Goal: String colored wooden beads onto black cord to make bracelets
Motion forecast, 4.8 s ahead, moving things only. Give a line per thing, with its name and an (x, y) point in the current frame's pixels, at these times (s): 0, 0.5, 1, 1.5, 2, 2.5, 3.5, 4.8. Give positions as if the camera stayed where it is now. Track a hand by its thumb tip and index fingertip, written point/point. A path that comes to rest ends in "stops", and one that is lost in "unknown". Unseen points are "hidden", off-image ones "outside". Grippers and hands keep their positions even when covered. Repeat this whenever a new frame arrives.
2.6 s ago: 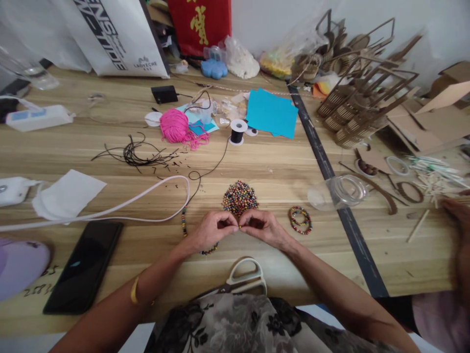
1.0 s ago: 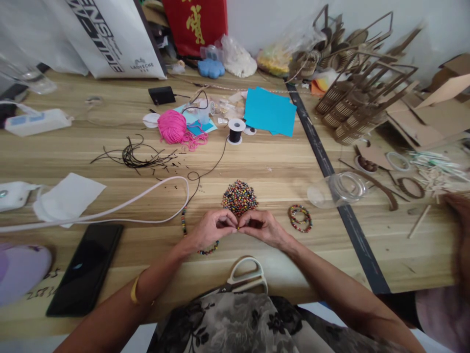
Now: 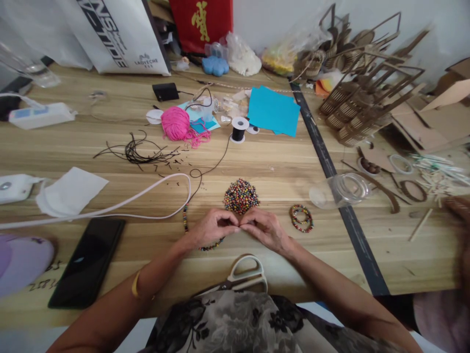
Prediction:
black cord strung with colored beads: (204, 247) (207, 247) (199, 242) (197, 243) (200, 241) (195, 231) (220, 227) (224, 226)
left hand: (240, 230)/(239, 230) (241, 232)/(239, 234) (203, 202)/(205, 204) (191, 201)/(190, 205) (197, 208)/(194, 212) (163, 225)/(161, 228) (227, 211)/(223, 216) (224, 211)/(232, 227)
right hand: (243, 228)/(241, 229) (243, 230)/(240, 229) (243, 229)/(242, 231) (239, 233)/(239, 237) (237, 235)/(235, 233) (240, 239)/(240, 240) (235, 230)/(236, 222) (232, 213)/(232, 215)

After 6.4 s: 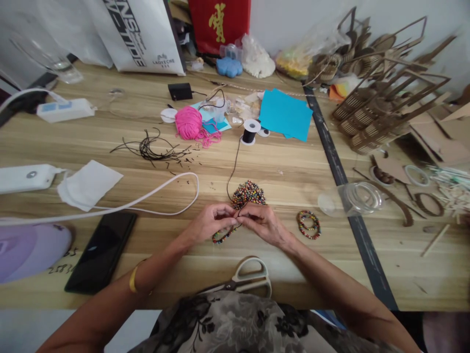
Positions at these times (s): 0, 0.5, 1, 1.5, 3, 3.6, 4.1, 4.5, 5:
black cord strung with colored beads: (224, 233) (223, 234) (224, 232) (228, 231) (230, 231) (231, 240) (236, 244) stops
left hand: (239, 222)/(236, 220) (236, 219)/(234, 222) (233, 217)/(229, 219) (227, 222)/(227, 223) (241, 220)/(238, 222) (237, 211)/(240, 238) (234, 236)/(239, 233) (231, 235)/(230, 237) (235, 229)/(238, 227)
right hand: (239, 221)/(234, 223) (236, 222)/(238, 216) (239, 220)/(241, 221) (239, 227)/(241, 227) (240, 233)/(239, 228) (240, 232)/(242, 233) (239, 227)/(240, 229) stops

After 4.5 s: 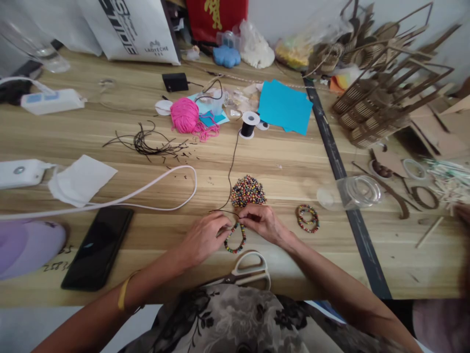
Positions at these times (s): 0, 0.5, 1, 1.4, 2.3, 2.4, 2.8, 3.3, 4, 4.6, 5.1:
left hand: (230, 230)/(229, 232) (234, 223)/(237, 222) (238, 222)/(240, 224) (239, 224)/(241, 225) (239, 223)/(238, 226) (239, 223)/(238, 227) (237, 222)/(238, 226) (237, 222)/(238, 225) (238, 224)/(239, 226) (237, 224)/(240, 224) (233, 220)/(237, 223)

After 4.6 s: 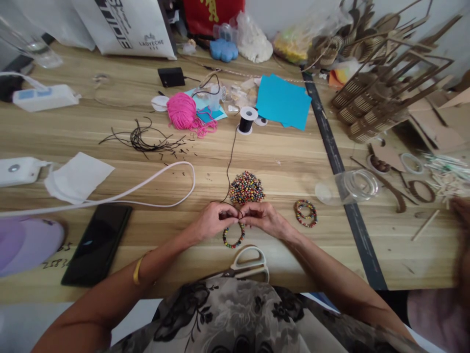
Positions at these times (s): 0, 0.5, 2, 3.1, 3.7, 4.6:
left hand: (235, 220)/(239, 220) (232, 216)/(235, 219) (232, 221)/(239, 223) (230, 225)/(237, 228) (228, 226)/(233, 231) (232, 230)/(232, 233)

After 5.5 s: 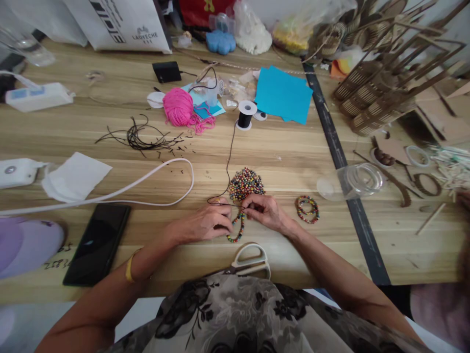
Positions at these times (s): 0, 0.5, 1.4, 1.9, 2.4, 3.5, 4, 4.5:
left hand: (232, 233)/(232, 237) (230, 233)/(232, 237) (234, 240)/(233, 241) (235, 242)/(234, 241) (238, 239)/(234, 241) (238, 239)/(240, 241) (237, 237)/(242, 237) (237, 238)/(241, 236)

